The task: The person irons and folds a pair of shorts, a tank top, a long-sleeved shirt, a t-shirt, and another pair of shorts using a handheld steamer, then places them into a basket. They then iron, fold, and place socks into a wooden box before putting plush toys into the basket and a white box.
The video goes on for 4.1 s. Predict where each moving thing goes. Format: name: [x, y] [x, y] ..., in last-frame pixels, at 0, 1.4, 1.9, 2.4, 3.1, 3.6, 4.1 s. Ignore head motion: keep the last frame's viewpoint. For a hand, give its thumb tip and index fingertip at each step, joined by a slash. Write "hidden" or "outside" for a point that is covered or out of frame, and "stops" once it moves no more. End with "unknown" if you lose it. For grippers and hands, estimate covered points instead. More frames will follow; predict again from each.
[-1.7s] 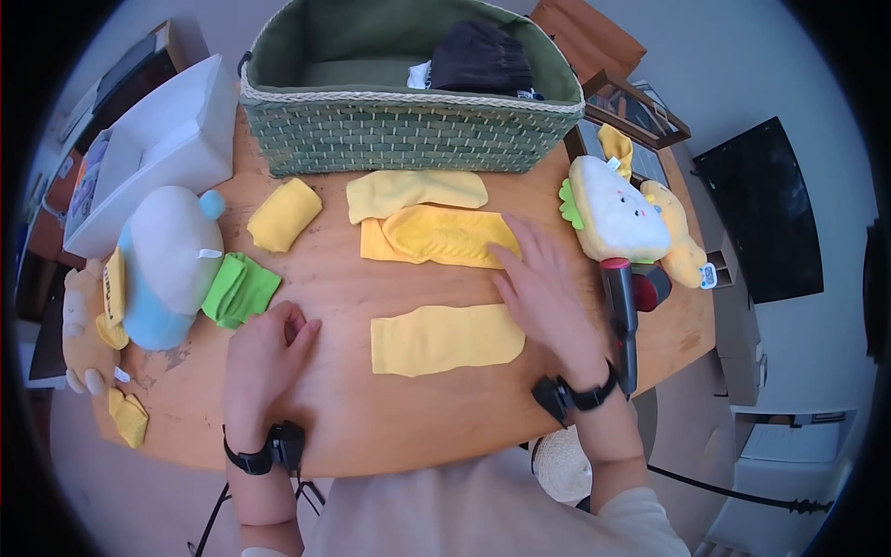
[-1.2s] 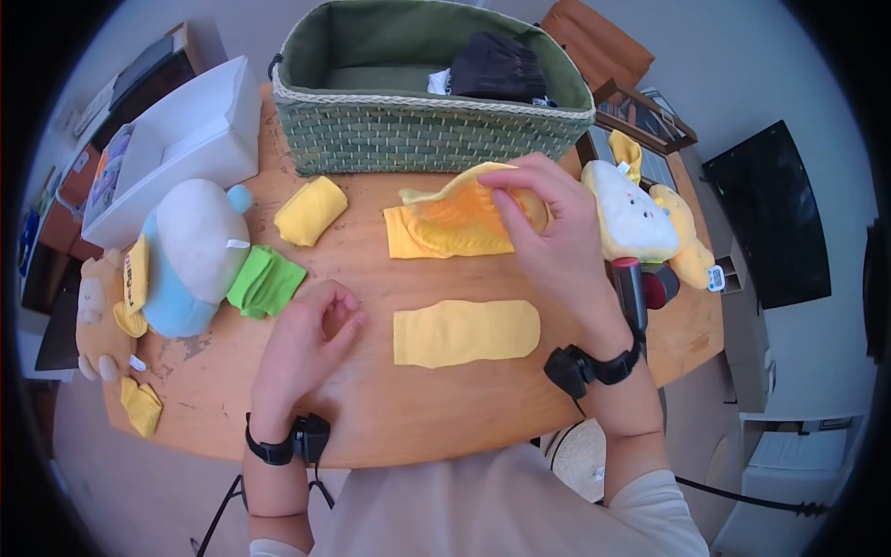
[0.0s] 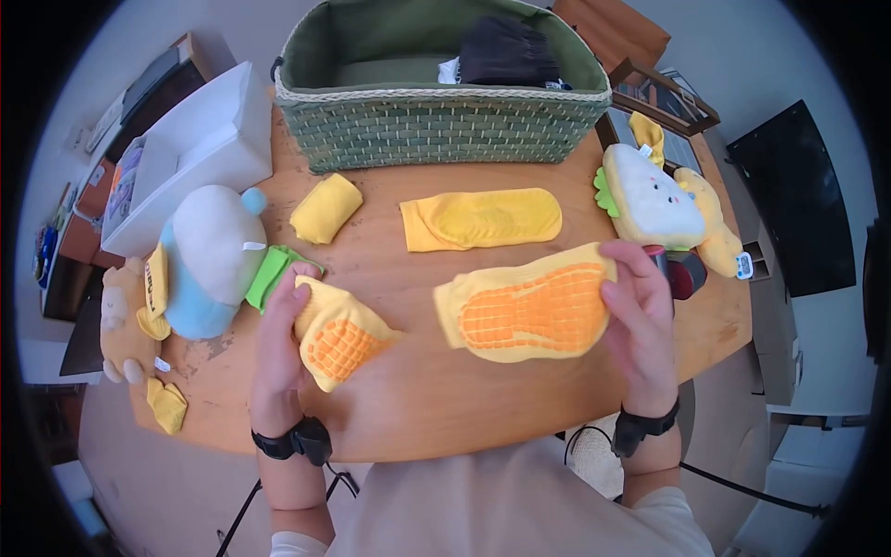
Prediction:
pale yellow sock with orange grips: [338, 334] [506, 322] [513, 318] [517, 318] [531, 337] [523, 336] [520, 334]
pale yellow sock with orange grips: [526, 306] [508, 309] [516, 304] [519, 302] [524, 332] [517, 330] [515, 330]
left hand: [299, 286]/[314, 279] [413, 339]/[432, 330] [433, 345]/[452, 327] [465, 321]/[468, 303] [534, 289]/[542, 259] [520, 274]/[531, 266] [523, 291]/[526, 278]
right hand: [602, 292]/[595, 246] [573, 303]/[568, 293] [567, 303]/[576, 287] [566, 294]/[571, 284] [554, 290]/[553, 271] [556, 291]/[554, 278] [547, 302]/[552, 286]

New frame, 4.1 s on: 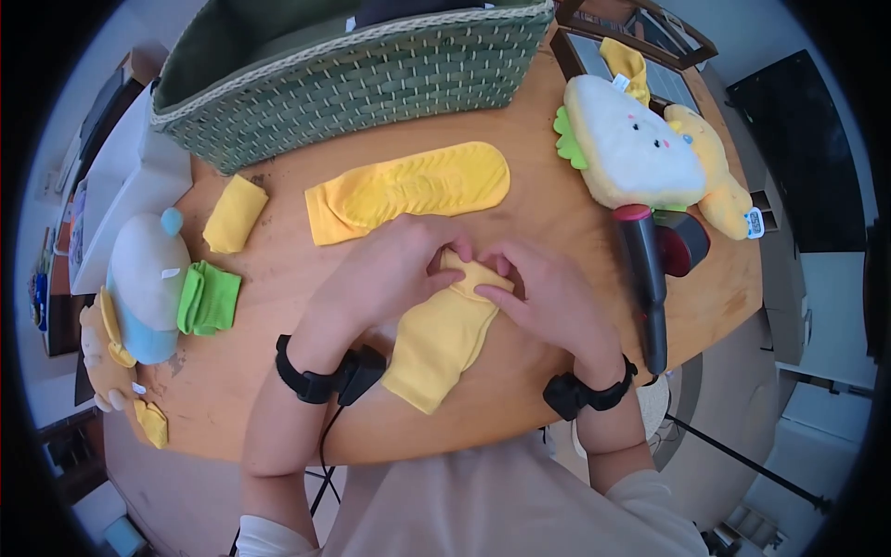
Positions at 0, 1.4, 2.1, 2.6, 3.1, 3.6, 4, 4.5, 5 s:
pale yellow sock with orange grips: [448, 337] [452, 332] [441, 329] [447, 342] [485, 309] [482, 298] [452, 352] [157, 367] [197, 366]
pale yellow sock with orange grips: [441, 331] [451, 328] [440, 326] [447, 340] [485, 309] [482, 298] [452, 353] [156, 367] [197, 366]
left hand: [453, 279]/[456, 263] [437, 306]/[443, 273] [427, 305]/[425, 281] [433, 344]/[434, 315] [468, 323]/[473, 287] [455, 338]/[455, 281] [433, 396]/[456, 313] [170, 366]/[140, 367] [204, 392]/[176, 377]
right hand: [484, 291]/[491, 269] [467, 307]/[478, 282] [460, 316]/[466, 282] [463, 334]/[464, 310] [476, 326]/[478, 297] [474, 309]/[485, 279] [459, 349]/[460, 300] [454, 318]/[454, 297] [454, 321]/[451, 304]

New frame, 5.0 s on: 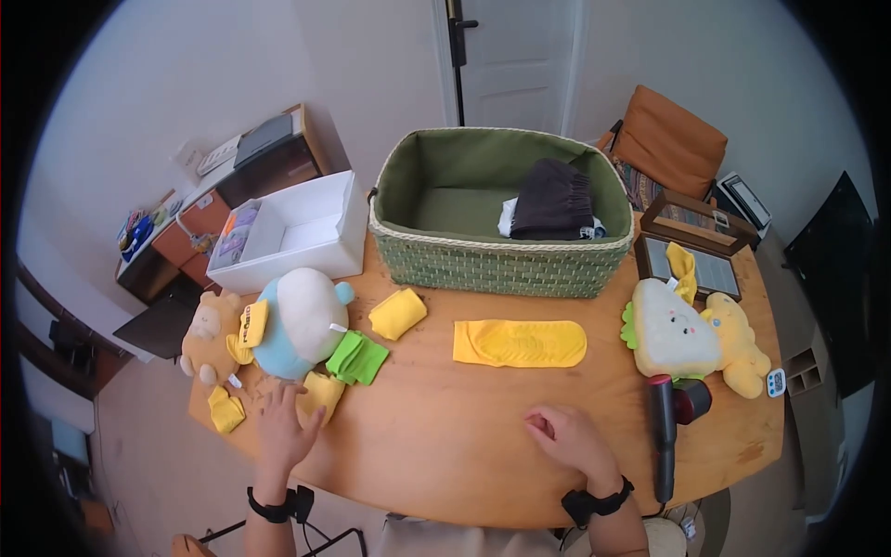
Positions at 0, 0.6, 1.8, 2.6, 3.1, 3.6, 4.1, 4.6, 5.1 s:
yellow NEOBIO sock: [226, 409] [225, 397] [279, 385] [475, 449] stops
yellow NEOBIO sock: [253, 323] [253, 323] [283, 342] [522, 430] stops
yellow NEOBIO sock: [238, 348] [238, 348] [305, 393] [550, 475] stops
yellow NEOBIO sock: [681, 269] [681, 269] [681, 269] [681, 269] [681, 269] [681, 269] [703, 232] [497, 372] [497, 372]
left hand: [320, 415]/[301, 394] [236, 411]/[223, 397] [276, 344]/[278, 332] [449, 376]/[446, 376] [445, 385]/[444, 382] [446, 390]/[443, 385] stops
right hand: [531, 428]/[532, 419] [529, 431]/[530, 420] [528, 431]/[531, 419] [576, 395]/[583, 413] [555, 405]/[556, 390] [682, 331]/[678, 314] [715, 224]/[711, 232] [567, 407]/[556, 388] [663, 365]/[670, 302]

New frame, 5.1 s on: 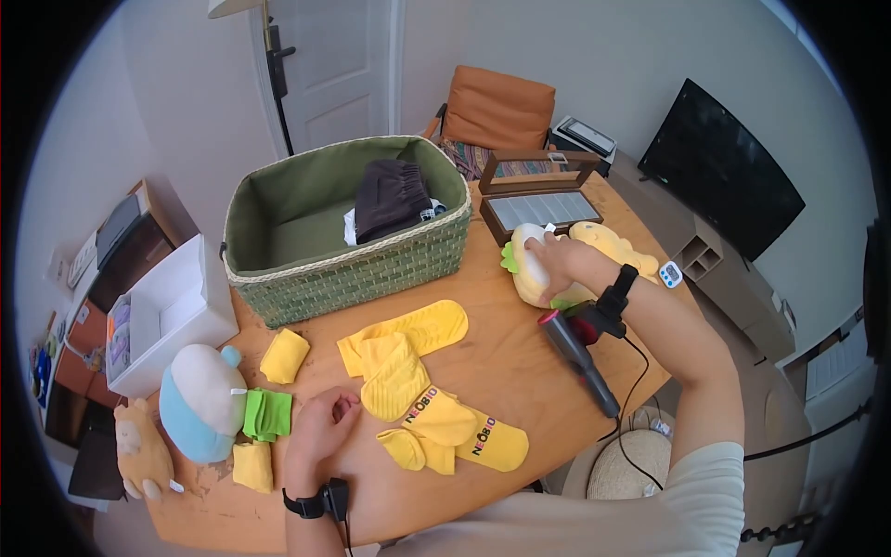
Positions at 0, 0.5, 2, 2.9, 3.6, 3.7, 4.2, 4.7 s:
yellow NEOBIO sock: [412, 450] [412, 450] [412, 450] [365, 401] [366, 392] stops
yellow NEOBIO sock: [493, 440] [493, 440] [479, 459] [496, 379] [509, 421] [511, 423] [524, 420] [533, 394]
yellow NEOBIO sock: [393, 373] [393, 373] [393, 373] [393, 373] [393, 373] [394, 362] [348, 347] [356, 344]
left hand: [356, 411]/[353, 404] [358, 410]/[354, 404] [373, 422]/[365, 420] [335, 398]/[331, 377] [388, 405]/[382, 380] [389, 401]/[378, 375] [381, 351]/[359, 328] [434, 395]/[434, 369]
right hand: [547, 303]/[530, 247] [547, 295]/[519, 264] [494, 461]/[499, 434] [508, 379]/[519, 376] [518, 398]/[521, 390] [516, 403]/[521, 393] [539, 413]/[539, 403] [546, 415]/[552, 404]

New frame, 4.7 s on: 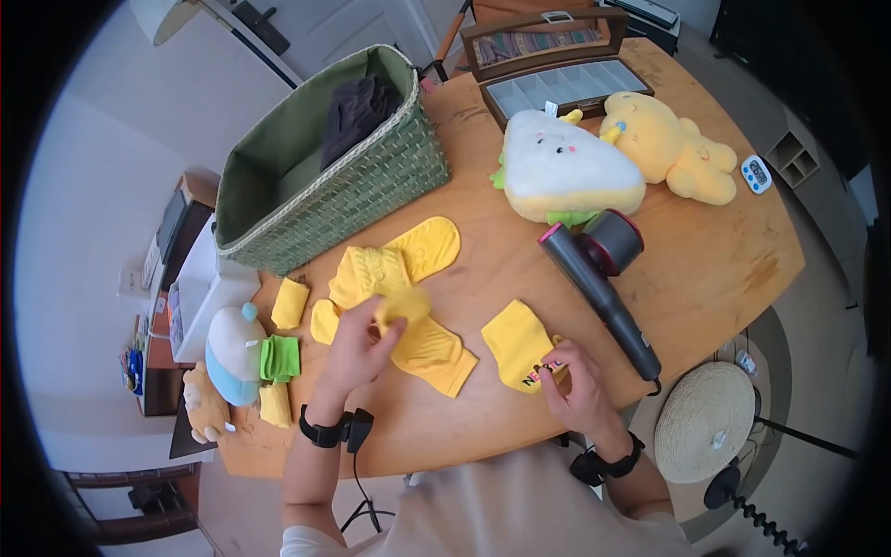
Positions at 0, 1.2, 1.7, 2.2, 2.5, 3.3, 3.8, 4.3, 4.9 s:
yellow NEOBIO sock: [327, 322] [334, 336] [451, 384] [449, 366] [449, 366] [449, 366] [449, 366] [450, 369] [433, 386]
yellow NEOBIO sock: [422, 341] [413, 310] stops
yellow NEOBIO sock: [521, 344] [517, 341] [540, 328] [528, 332] [520, 339] [539, 348] [529, 348] [537, 344] [520, 347]
yellow NEOBIO sock: hidden hidden hidden [223, 374] [221, 379] [338, 277] [383, 272] stops
left hand: [405, 337]/[404, 308] [359, 383]/[352, 373] [381, 397]/[385, 383] [213, 387]/[213, 380] [220, 379]/[224, 377] [253, 288]/[249, 267] [327, 325]/[324, 293] [387, 381]/[377, 378] [371, 406]/[363, 405]
right hand: [542, 371]/[547, 360] [513, 382]/[511, 335] [534, 354]/[541, 345] [518, 346]/[529, 342] [510, 353]/[518, 344] [533, 365]/[541, 353] [523, 362]/[532, 349] [535, 350]/[535, 341] [520, 332]/[507, 320]

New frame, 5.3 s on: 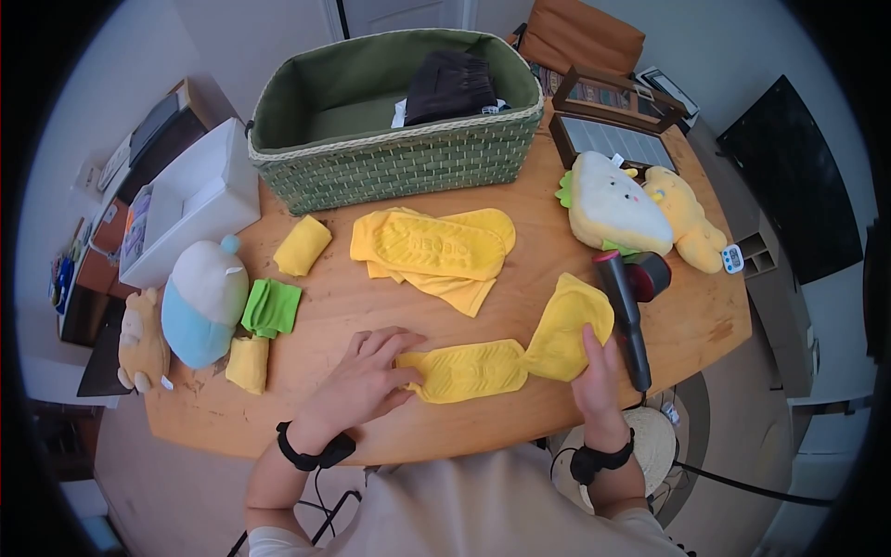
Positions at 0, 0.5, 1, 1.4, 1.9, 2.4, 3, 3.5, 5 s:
gray and pink handheld steamer: [625, 309] [625, 309] [625, 309] [625, 309] [622, 302] [617, 315] [506, 346] [512, 349] [394, 349]
yellow NEOBIO sock: [464, 370] [514, 374] [471, 345] [471, 345] [471, 345] [471, 345] [429, 344] [422, 344] [443, 334]
yellow NEOBIO sock: [569, 327] [631, 335] [486, 391] [488, 393] [395, 411] [359, 406] stops
left hand: [407, 397]/[414, 377] [485, 359]/[494, 372] [394, 352]/[390, 346] [433, 396]/[423, 383] [336, 394]/[338, 385] [388, 367]/[389, 352] [391, 350]/[387, 334] [374, 345]/[364, 344] [284, 288]/[309, 291]
right hand: [585, 328]/[574, 307] [654, 338]/[647, 312] [479, 430]/[463, 399] [544, 357]/[553, 332] [617, 342]/[643, 320] [608, 351]/[623, 333] [543, 386]/[541, 349] [554, 379]/[543, 352] [456, 355]/[437, 359]

